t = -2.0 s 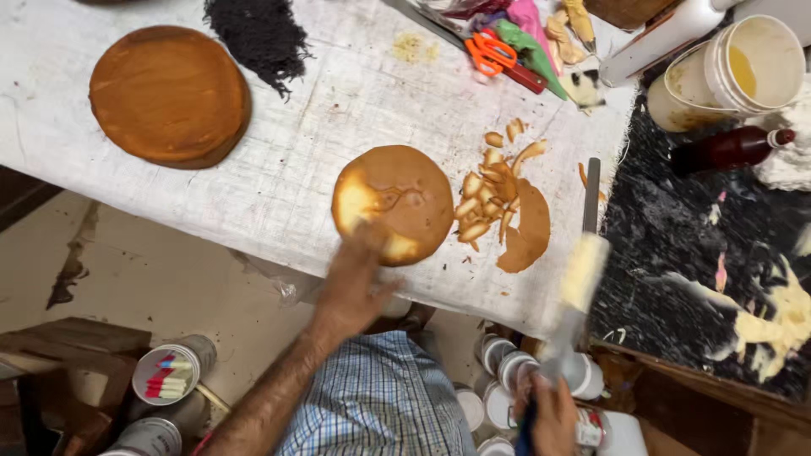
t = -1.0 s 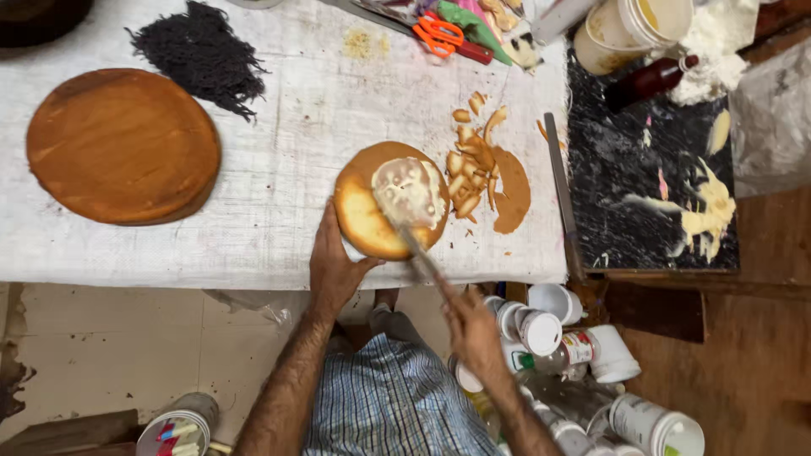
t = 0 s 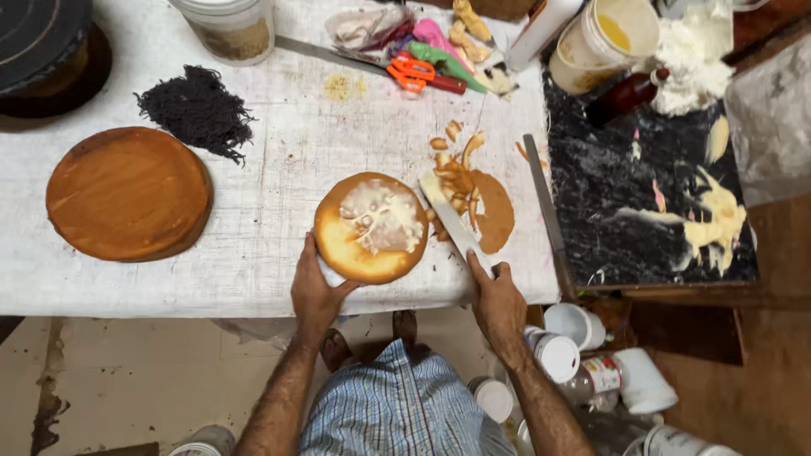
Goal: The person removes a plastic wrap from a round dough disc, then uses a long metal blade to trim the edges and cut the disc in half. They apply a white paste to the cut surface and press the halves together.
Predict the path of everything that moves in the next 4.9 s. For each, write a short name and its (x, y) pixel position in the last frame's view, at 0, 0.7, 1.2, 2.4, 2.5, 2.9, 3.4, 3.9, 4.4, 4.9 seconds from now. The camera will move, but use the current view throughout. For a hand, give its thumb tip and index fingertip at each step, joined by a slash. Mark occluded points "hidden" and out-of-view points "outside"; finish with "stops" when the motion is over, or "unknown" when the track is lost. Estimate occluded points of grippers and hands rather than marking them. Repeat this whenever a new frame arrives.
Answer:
blue-handled palette knife: (461, 238) (427, 288) (546, 237) (612, 242) stops
thin brown cake crust slice: (495, 212) (495, 212) (495, 212) (513, 225) (510, 234) (412, 234) (416, 203) (410, 200) (414, 200) (425, 238)
left hand: (365, 279)/(308, 233) (364, 274)/(305, 231) (350, 276)/(296, 235) (373, 277)/(333, 234) (386, 261)/(361, 225) (386, 224)/(378, 214) (388, 169)/(384, 156) (366, 181)/(365, 172) (421, 259)/(418, 198) (346, 180)/(338, 157)
right hand: (476, 285)/(465, 254) (466, 312)/(446, 286) (544, 279)/(545, 254) (519, 221)/(525, 203) (517, 233)/(517, 210) (433, 235)/(426, 214) (430, 219)/(441, 195) (428, 206)/(440, 191) (430, 215)/(439, 198) (441, 231)/(445, 218)

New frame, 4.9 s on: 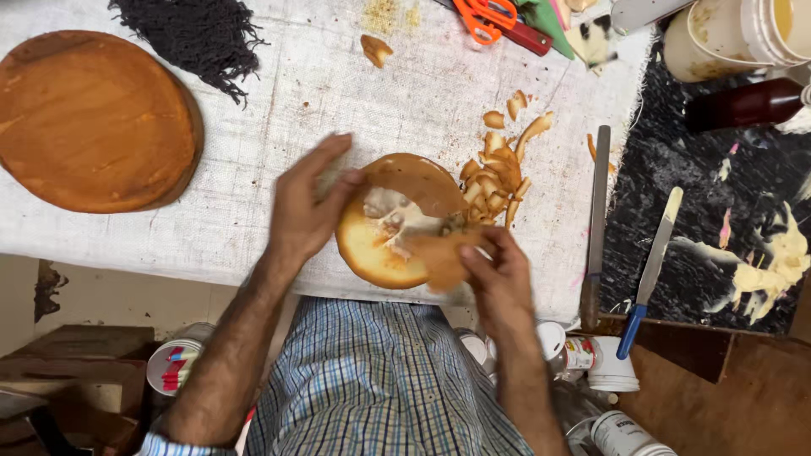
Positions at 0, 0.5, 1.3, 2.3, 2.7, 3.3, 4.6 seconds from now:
thin brown cake crust slice: (441, 253) (394, 234) (398, 222) (399, 227) (409, 212) stops
left hand: (359, 178)/(353, 142) (387, 260)/(384, 224) (385, 273)/(340, 217) (391, 276)/(377, 220) (402, 305)/(395, 223) (408, 293)/(398, 219) (414, 304)/(399, 226)
right hand: (462, 252)/(470, 234) (410, 222)/(410, 201) (416, 224)/(421, 209) (405, 212)/(395, 178) (403, 288)/(403, 246) (396, 281)/(410, 235) (415, 255)/(430, 211)

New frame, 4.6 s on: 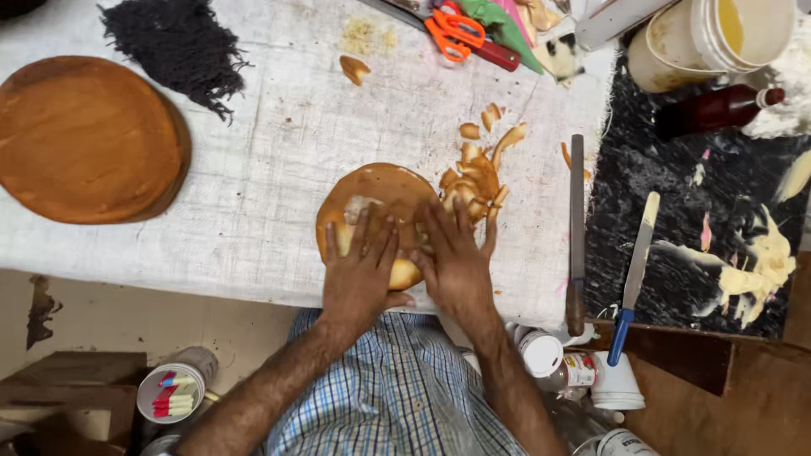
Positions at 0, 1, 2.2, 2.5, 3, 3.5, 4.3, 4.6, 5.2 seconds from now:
small round sponge cake: (379, 227) (379, 227) (379, 227) (343, 232) (318, 227) (319, 218) (274, 195) (296, 212) (323, 242)
thin brown cake crust slice: (403, 220) (415, 229) (381, 203) (380, 205) (368, 207) (359, 212) (294, 182) (313, 202) (335, 233)
large round brown cake: (89, 139) (89, 139) (89, 139) (89, 139) (111, 158) (94, 158) stops
left hand: (410, 306)/(394, 230) (374, 265)/(336, 224) (286, 228)/(259, 206) (266, 241)/(242, 215) (65, 170)/outside (60, 174)/outside (316, 250)/(291, 201) (339, 279)/(317, 230) (485, 351)/(449, 288)
right hand: (410, 258)/(424, 215) (415, 256)/(421, 222) (441, 242)/(439, 233) (423, 225)/(417, 222) (396, 244)/(386, 227) (393, 250)/(386, 231) (351, 235)/(353, 202) (368, 235)/(370, 209) (560, 287)/(517, 224)

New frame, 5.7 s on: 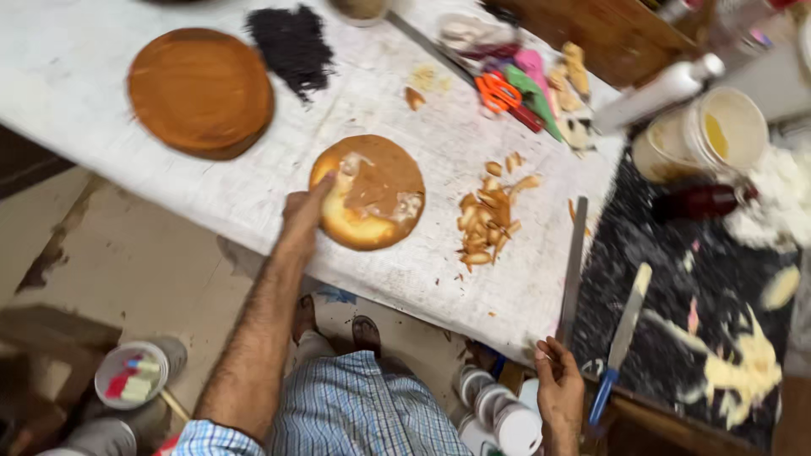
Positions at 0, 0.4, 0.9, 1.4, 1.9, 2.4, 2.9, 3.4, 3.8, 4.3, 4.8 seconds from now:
small round sponge cake: (367, 191) (390, 176) (392, 204) (401, 205) (399, 207) (400, 211) (397, 212) (395, 210) (391, 208) stops
long knife with dark wooden handle: (572, 286) (572, 286) (564, 282) (540, 354) (467, 296) (465, 264) (442, 261) (412, 281) (384, 280) (412, 156) (351, 274)
thin brown cake crust slice: (378, 187) (413, 182) hidden hidden hidden hidden hidden hidden hidden hidden hidden
left hand: (336, 183)/(320, 194) (376, 190)/(355, 168) (401, 232)/(391, 185) (425, 202)/(414, 152) (430, 236)/(424, 179) (429, 228)/(429, 182) (426, 225)/(421, 181) (423, 224)/(419, 178) (420, 223)/(418, 179) (421, 222)/(421, 179) (426, 221)/(425, 175)
right hand: (538, 352)/(547, 342) (526, 370)/(537, 360) (533, 355)/(565, 340) (519, 387)/(539, 365) (429, 372)/(440, 358) (429, 329)/(409, 323) (414, 308)/(396, 312) (387, 325)/(369, 333) (368, 317)/(353, 322) (363, 286)/(350, 299) (342, 299)/(335, 304)

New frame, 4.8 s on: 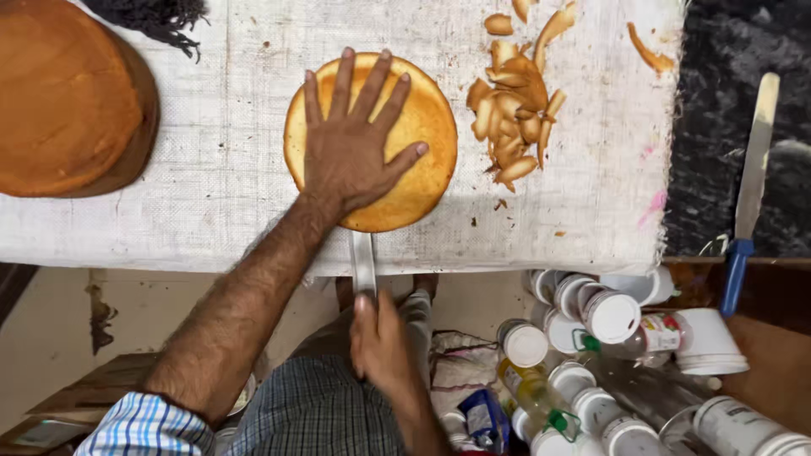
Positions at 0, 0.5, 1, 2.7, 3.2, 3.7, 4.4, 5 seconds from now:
small round sponge cake: (370, 142) (376, 134) (397, 130) (400, 139) (231, 222) (148, 276) (157, 289) (140, 289)
blue-handled palette knife: (751, 194) (751, 194) (751, 194) outside (555, 218) (482, 206) (429, 227) (467, 245)
long knife with dark wooden handle: (362, 247) (342, 240) (435, 320) (646, 148) stops
left hand: (431, 147)/(407, 77) (435, 146)/(409, 74) (453, 143)/(432, 72) (377, 128)/(361, 115) (219, 242)/(179, 181) (155, 300)/(115, 249) (150, 317)/(108, 260) (138, 323)/(99, 274)
right hand: (361, 284)/(357, 290) (342, 286)/(335, 299) (484, 425)/(489, 404) outside/(809, 293) (566, 264)/(559, 224) (494, 260)/(488, 222) (456, 274)/(437, 237) (496, 320)/(490, 284)

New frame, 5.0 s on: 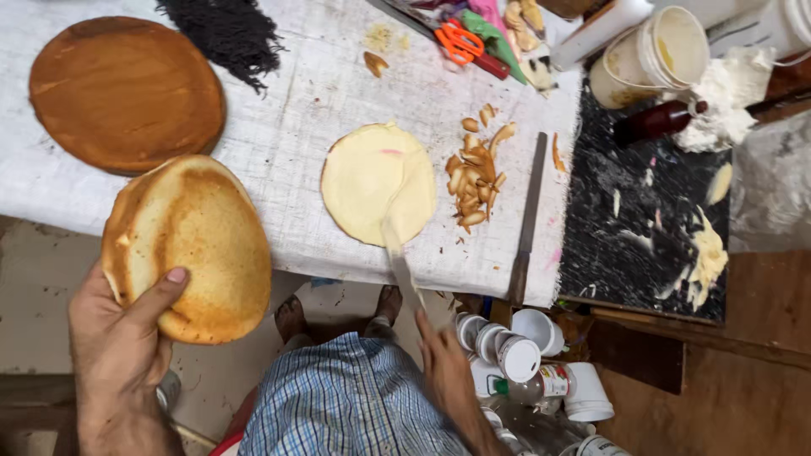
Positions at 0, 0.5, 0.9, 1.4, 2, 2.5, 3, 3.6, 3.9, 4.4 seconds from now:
small round sponge cake: (189, 250) (192, 252) (201, 252) (243, 241) (460, 264) (411, 222) (387, 209) (392, 200) (398, 212) (381, 206)
blue-handled palette knife: (408, 285) (395, 286) (397, 226) (598, 280) (612, 283) stops
left hand: (183, 273)/(160, 233) (183, 276)/(155, 228) (190, 271)/(168, 228) (240, 261)/(214, 217) (439, 277)/(432, 249) (374, 248)/(357, 228) (356, 240)/(326, 221) (354, 211)/(333, 192) (361, 216)/(345, 198) (351, 198)/(341, 189)
right hand: (427, 341)/(426, 312) (419, 334)/(412, 301) (412, 268)/(404, 238) (586, 314)/(596, 298) (488, 254)/(488, 229) (440, 214)/(453, 195) (376, 233)/(405, 185) (395, 210)/(405, 176) (437, 180)/(423, 159) (552, 220)/(559, 197)

